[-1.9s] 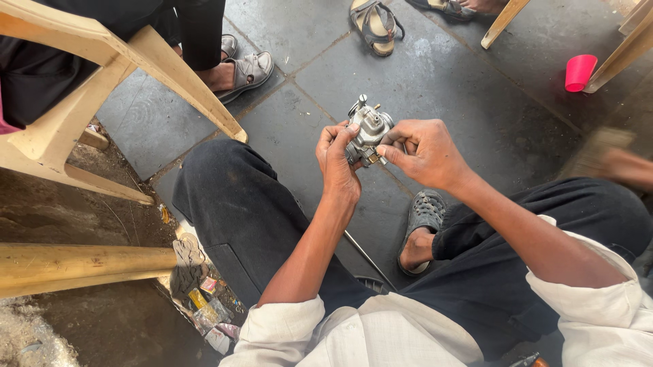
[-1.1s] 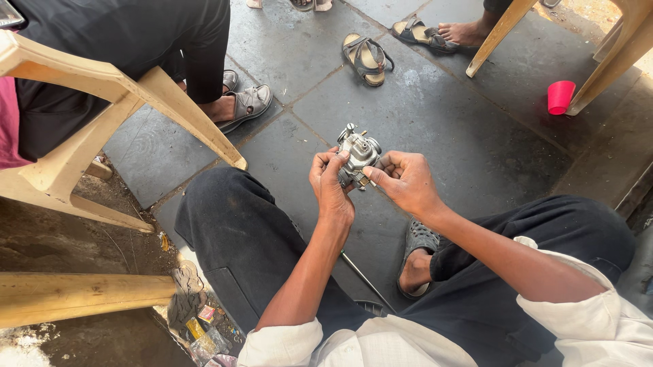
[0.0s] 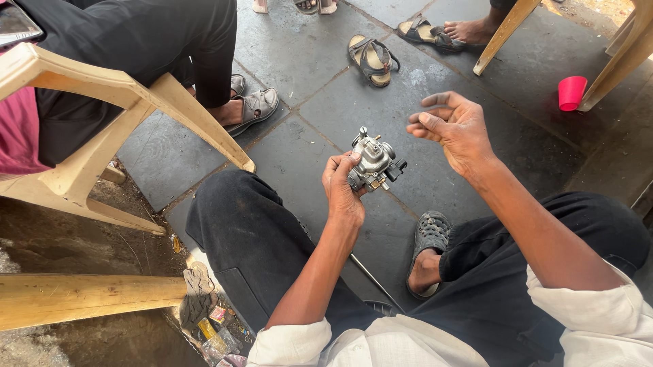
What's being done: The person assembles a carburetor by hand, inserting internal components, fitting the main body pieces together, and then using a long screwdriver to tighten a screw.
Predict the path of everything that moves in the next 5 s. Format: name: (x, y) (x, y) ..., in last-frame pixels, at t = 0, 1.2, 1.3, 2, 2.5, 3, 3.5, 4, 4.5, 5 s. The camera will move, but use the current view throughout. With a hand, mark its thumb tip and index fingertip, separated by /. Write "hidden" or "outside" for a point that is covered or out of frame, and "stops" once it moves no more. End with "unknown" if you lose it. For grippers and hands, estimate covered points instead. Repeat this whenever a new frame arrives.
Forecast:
silver metal carburetor: (373, 161) (408, 184) (407, 183) (406, 184) (404, 184) (404, 184) (405, 185) (403, 187) (400, 184) (398, 185)
left hand: (355, 156)/(350, 162) (405, 180)/(389, 179) (406, 180)/(390, 179) (408, 181)/(392, 181) (405, 180)/(389, 179) (402, 180)/(385, 179) (407, 181)/(389, 180) (405, 181)/(388, 177) (400, 177)/(384, 175) (400, 178)/(384, 175)
right hand: (422, 114)/(421, 107) (399, 166)/(394, 154) (401, 170)/(394, 156) (399, 173)/(395, 164) (405, 171)/(394, 161) (397, 171)/(397, 164) (394, 166)/(394, 158) (390, 166)/(390, 155) (392, 165)/(384, 157) (393, 168)/(390, 162)

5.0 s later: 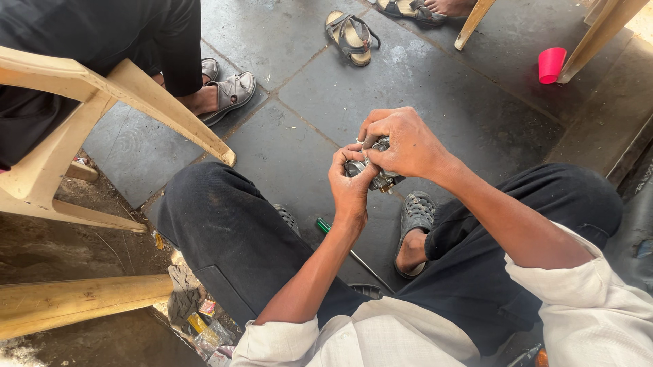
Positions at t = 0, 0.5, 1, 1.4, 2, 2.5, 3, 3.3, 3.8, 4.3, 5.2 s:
silver metal carburetor: (377, 169) (375, 160) (368, 162) (369, 166) (373, 162) (369, 162) stops
left hand: (378, 162)/(363, 160) (376, 160)/(359, 161) (377, 161)/(361, 159) (374, 160)/(361, 158) (371, 159)/(357, 157) (366, 157)/(352, 154) (364, 156)/(350, 153) (367, 157)/(352, 155) (366, 155)/(350, 155) (371, 159)/(353, 159) (373, 160)/(354, 159)
right hand: (370, 152)/(366, 146) (374, 141)/(373, 134) (367, 149)/(366, 143) (369, 149)/(369, 145) (370, 149)/(370, 140) (364, 145)/(368, 144) (360, 146)/(364, 143) (364, 147)/(364, 142) (361, 147)/(359, 141) (365, 152)/(366, 148) (362, 155)/(363, 147)

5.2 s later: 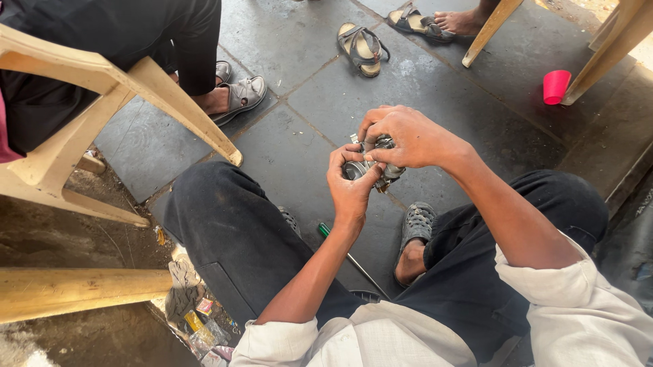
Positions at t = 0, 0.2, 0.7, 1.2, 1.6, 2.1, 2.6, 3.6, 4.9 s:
silver metal carburetor: (375, 167) (365, 163) (373, 161) (371, 162) (369, 161) (369, 162) (362, 164) (354, 150) (350, 147)
left hand: (382, 165)/(363, 163) (376, 166)/(357, 161) (379, 160)/(360, 161) (378, 163)/(359, 161) (379, 160)/(359, 160) (378, 159)/(359, 159) (371, 166)/(353, 162) (339, 146)/(332, 153) (337, 144)/(328, 152)
right hand: (372, 160)/(373, 152) (367, 160)/(363, 145) (370, 153)/(365, 143) (368, 154)/(366, 143) (366, 151)/(364, 138) (365, 153)/(365, 143) (366, 156)/(364, 147) (367, 165)/(372, 155) (358, 160)/(371, 159)

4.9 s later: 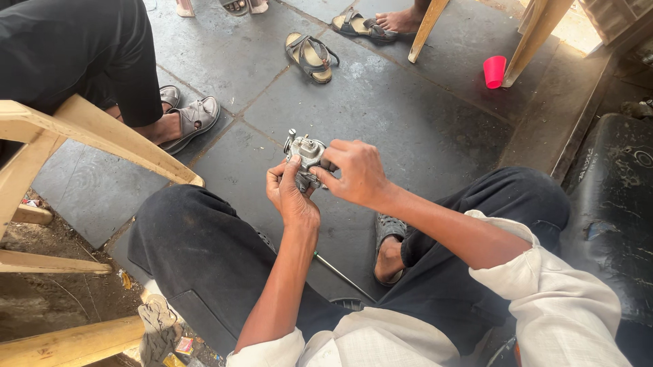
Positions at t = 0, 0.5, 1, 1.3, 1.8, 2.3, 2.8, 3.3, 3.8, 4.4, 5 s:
silver metal carburetor: (307, 159) (308, 157) (314, 152) (326, 152) (329, 153) (330, 154) (320, 150) (313, 150) (315, 149) (333, 162) (333, 163)
left hand: (294, 158)/(286, 166) (293, 157)/(286, 165) (300, 155)/(294, 163) (305, 155)/(301, 161) (311, 154)/(312, 135) (317, 155)/(313, 136) (306, 154)/(303, 145) (302, 154)/(296, 150) (303, 153)/(297, 151) (308, 158)/(309, 154) (313, 160)/(313, 154)
right hand: (315, 171)/(328, 168) (313, 169)/(325, 167) (316, 171)/(339, 149) (328, 181)/(319, 119) (326, 180)/(322, 122) (325, 184)/(324, 127) (324, 178)/(333, 131) (324, 173)/(331, 165) (323, 168)/(333, 164) (346, 146)/(343, 135) (343, 155)/(345, 146)

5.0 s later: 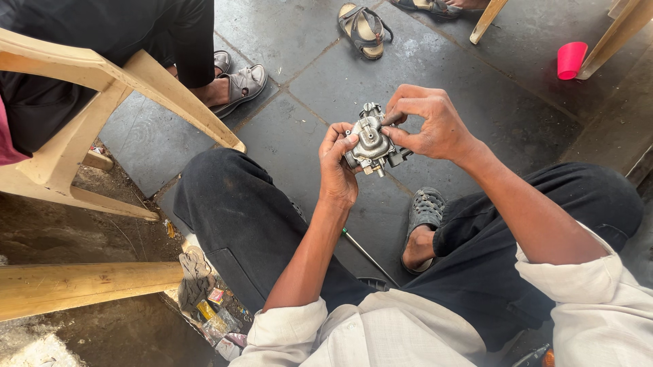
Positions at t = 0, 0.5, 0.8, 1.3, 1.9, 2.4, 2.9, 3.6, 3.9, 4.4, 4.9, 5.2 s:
silver metal carburetor: (373, 141) (373, 141) (374, 141) (374, 141) (373, 140) (370, 141) (372, 140) (378, 145) (376, 152) (364, 146) (358, 135) (362, 136)
long green-handled screwdriver: (361, 250) (361, 250) (361, 250) (361, 250) (361, 250) (361, 250) (361, 250) (361, 250) (361, 250) (361, 250) (368, 246) (374, 176)
left hand: (353, 136)/(353, 130) (353, 136)/(352, 131) (354, 136)/(352, 131) (354, 137)/(352, 131) (353, 136)/(352, 130) (352, 136)/(350, 130) (353, 136)/(351, 131) (380, 143)/(366, 131) (387, 149)/(368, 138) (352, 142)/(341, 137) (335, 133)/(339, 120) (336, 130)/(345, 116)
right hand: (385, 133)/(388, 123) (384, 132)/(387, 122) (387, 133)/(388, 124) (384, 131)/(390, 120) (385, 129)/(393, 118) (382, 130)/(385, 121) (385, 122)/(391, 114) (382, 123)/(381, 112) (373, 139)/(374, 126) (391, 122)/(401, 116) (360, 242)/(358, 229) (367, 153)/(375, 153)

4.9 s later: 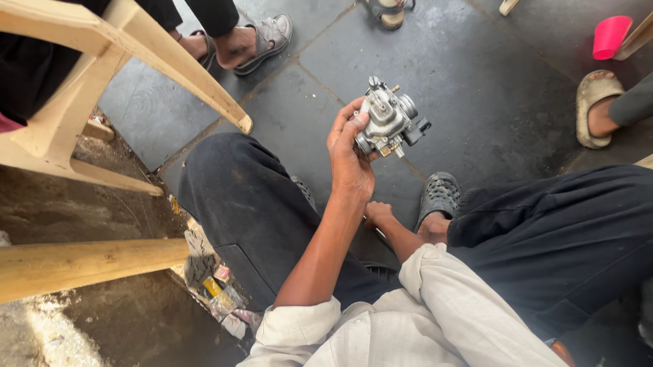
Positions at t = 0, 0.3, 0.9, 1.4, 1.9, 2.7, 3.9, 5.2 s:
silver metal carburetor: (388, 119) (393, 121) (427, 93) (421, 93) (406, 113) (439, 150) (429, 125) (427, 120)
long green-handled screwdriver: (379, 231) (395, 162) (494, 63) (487, 55) (621, 59) (599, 73) (603, 53) (588, 46)
left hand: (363, 116)/(367, 100) (364, 113)/(374, 96) (413, 77)/(400, 71) (446, 148)/(392, 55) (422, 151)/(388, 89) (443, 190)/(436, 117) (434, 165)/(424, 92) (434, 161)/(422, 85)
right hand: (369, 225)/(367, 212) (385, 134)/(393, 134) (453, 40)/(446, 42) (457, 38)/(447, 43) outside/(545, 5) outside/(608, 15) (552, 17)/(553, 6) (516, 34)/(521, 21)

